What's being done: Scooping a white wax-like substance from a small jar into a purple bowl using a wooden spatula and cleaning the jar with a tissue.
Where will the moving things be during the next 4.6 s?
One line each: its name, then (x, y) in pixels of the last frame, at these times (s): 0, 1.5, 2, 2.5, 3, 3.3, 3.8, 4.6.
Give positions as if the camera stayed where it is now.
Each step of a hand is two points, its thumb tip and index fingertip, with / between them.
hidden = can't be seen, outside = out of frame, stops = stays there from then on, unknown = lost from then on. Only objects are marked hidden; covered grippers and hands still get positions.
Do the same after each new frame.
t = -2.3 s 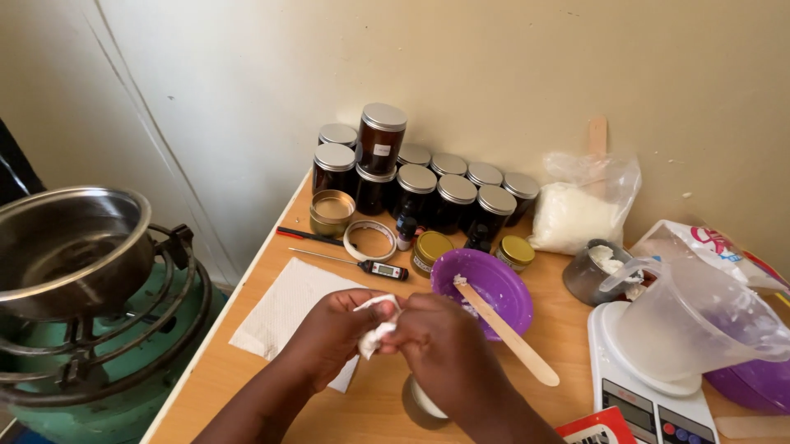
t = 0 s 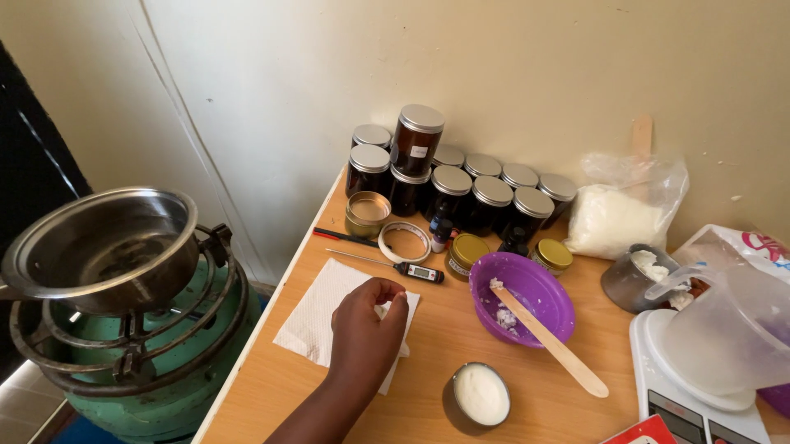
wooden spatula: (549, 338) (550, 335) (572, 294) (582, 308) (560, 306) (537, 315) (530, 311) (545, 314)
small purple bowl: (522, 300) (522, 300) (522, 300) (522, 300) (498, 301) (476, 299) (475, 291) (481, 292)
crumpled white tissue: (384, 313) (372, 329) stops
left hand: (397, 296)/(405, 302) (474, 421)/(486, 356) (472, 430)/(487, 364) (471, 425)/(482, 357) (447, 332)/(447, 299) (431, 316)/(430, 288) (422, 306)/(421, 275) (403, 290)/(431, 281)
right hand: outside/(642, 412) (570, 387)/(573, 370) (609, 290)/(593, 282) (638, 304)/(611, 300) (614, 312)/(585, 304) (590, 318)/(564, 309) (585, 315)/(558, 306) (598, 320)/(571, 310)

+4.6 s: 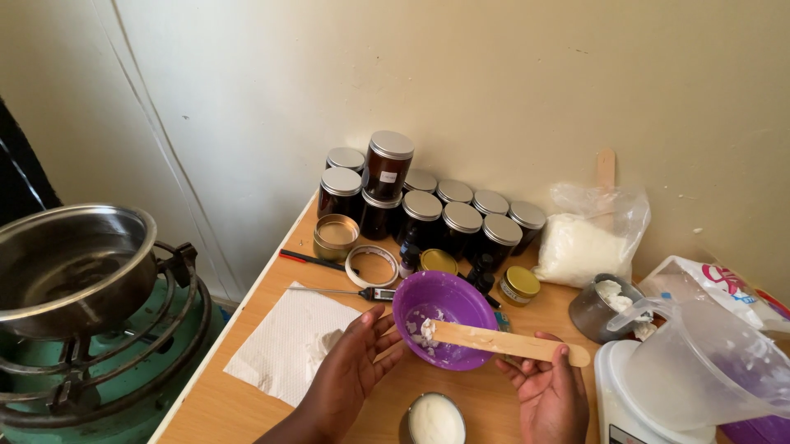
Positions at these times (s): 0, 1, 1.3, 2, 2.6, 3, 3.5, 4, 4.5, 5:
wooden spatula: (507, 343) (534, 353) (538, 373) (522, 383) (549, 383) (533, 380) (506, 378) (532, 384) (506, 384) (512, 385)
left hand: (368, 315)/(398, 306) outside/(454, 397) outside/(442, 382) outside/(445, 397) outside/(448, 411) outside/(444, 405) outside/(448, 399) outside/(431, 391) outside/(438, 392) outside/(447, 383)
right hand: (564, 348)/(539, 338) (590, 324)/(566, 320) (589, 345)/(568, 346) (567, 352)/(549, 356) (602, 363)/(581, 360) (589, 360)/(568, 358) (558, 354)/(538, 356) (587, 358)/(563, 361) (559, 357)/(536, 360) (565, 360)/(543, 363)

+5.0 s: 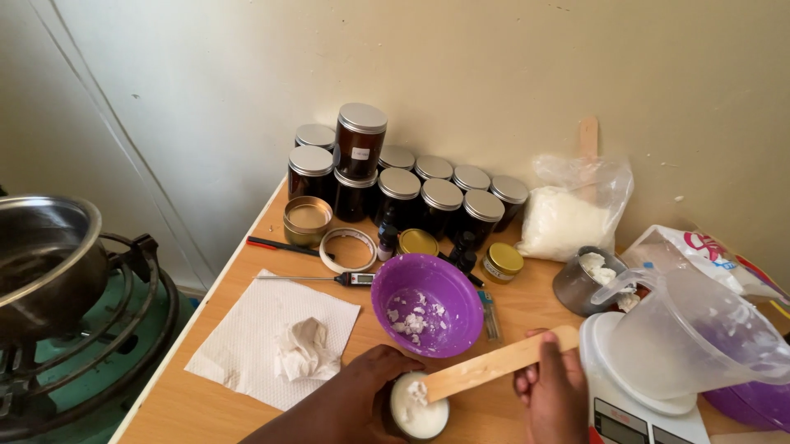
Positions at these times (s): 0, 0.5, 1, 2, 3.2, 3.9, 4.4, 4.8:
wooden spatula: (495, 365) (516, 360) (487, 368) (512, 362) stops
crumpled white tissue: (305, 350) (305, 350) (305, 350) (305, 350) (292, 305) (294, 297) (295, 290) hidden
left hand: outside/(426, 367) outside/(425, 370) outside/(425, 371) outside/(431, 370) (285, 318)/(290, 312) (284, 333)/(310, 306) (276, 309)/(293, 302) (278, 322)/(310, 305)
right hand: (548, 337)/(526, 341) (572, 340)/(555, 337) (542, 336)/(524, 335) (558, 334)/(543, 339) (564, 340)/(545, 342) stops

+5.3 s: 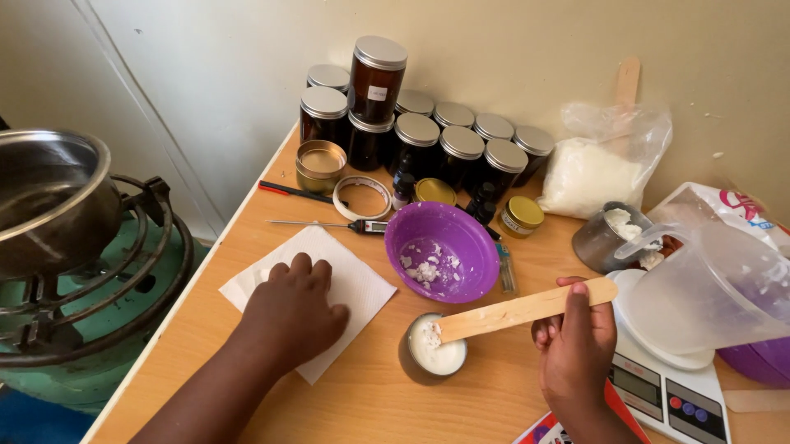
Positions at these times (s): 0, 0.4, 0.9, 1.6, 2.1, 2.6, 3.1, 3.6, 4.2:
wooden spatula: (526, 310) (525, 310) (555, 308) (520, 309) (531, 309) (543, 312) (518, 314) (524, 312) (543, 310)
flat white paper towel: (309, 296) (294, 294) stops
left hand: (340, 307)/(323, 294) (346, 292)/(308, 289) (441, 407)/(418, 315) (436, 399)/(437, 325) (433, 400)/(438, 321) (432, 399)/(438, 323) (432, 398)/(435, 320) (432, 397)/(436, 322) (432, 397)/(440, 324)
right hand: (581, 285)/(560, 288) (578, 284)/(558, 287) (614, 286)/(594, 287) (578, 285)/(558, 287) (588, 281)/(571, 284) (598, 289)/(580, 291) (571, 289)/(553, 292) (577, 287)/(563, 291) (596, 284)/(580, 288)

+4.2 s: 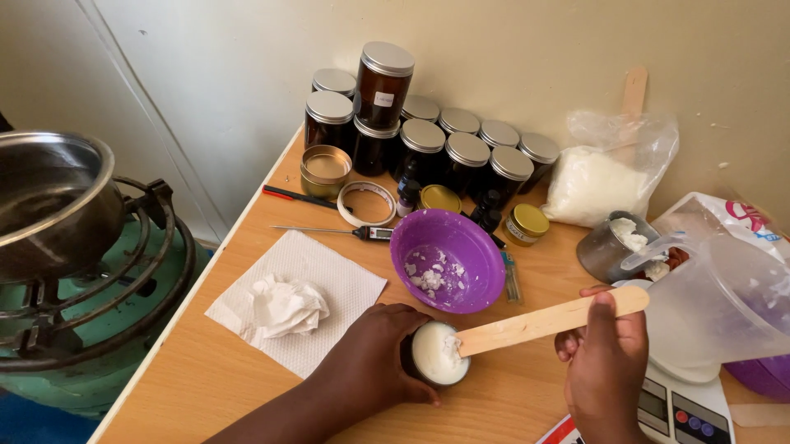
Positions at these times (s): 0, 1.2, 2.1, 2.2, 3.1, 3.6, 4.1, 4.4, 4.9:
wooden spatula: (549, 321) (528, 322) (516, 327) (507, 331) (537, 319) (527, 272) (512, 286) (513, 279) (526, 295)
left hand: (438, 409)/(446, 334) (440, 409)/(444, 334) (438, 409)/(446, 337) (440, 411)/(447, 337) (439, 409)/(441, 327) (438, 411)/(441, 333) (440, 412)/(442, 332) (438, 410)/(439, 329) (407, 292)/(409, 305)
right hand: (604, 296)/(588, 299) (577, 298)/(563, 300) (564, 300)/(550, 303) (554, 303)/(541, 306) (589, 294)/(574, 296) (577, 294)/(552, 274) (553, 300)/(531, 293) (566, 288)/(537, 286) (550, 332)/(550, 312)

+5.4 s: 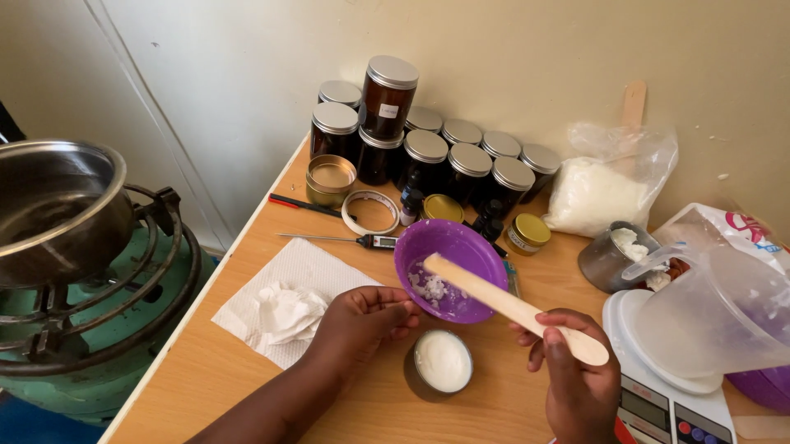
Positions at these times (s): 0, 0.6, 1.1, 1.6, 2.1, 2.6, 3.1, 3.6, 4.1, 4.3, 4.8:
wooden spatula: (516, 310) (541, 296) (563, 335) (562, 334) (536, 332) (517, 333) (569, 331) (588, 336) (563, 327) (573, 325) (591, 328)
left hand: (412, 307)/(414, 301) (418, 320)/(418, 310) (438, 413)/(444, 329) (436, 413)/(447, 332) (437, 415)/(446, 328) (438, 414)/(445, 328) (432, 409)/(449, 331) (435, 402)/(456, 337) (434, 404)/(452, 339) stops
right hand: (552, 330)/(540, 322) (618, 298)/(579, 315) (636, 308)/(609, 306) (632, 312)/(606, 312) (602, 305)/(577, 309) (578, 305)/(556, 309) (643, 304)/(611, 309) (663, 314)/(631, 317) (627, 296)/(603, 303) (638, 293)/(613, 300) (672, 307)/(637, 309)

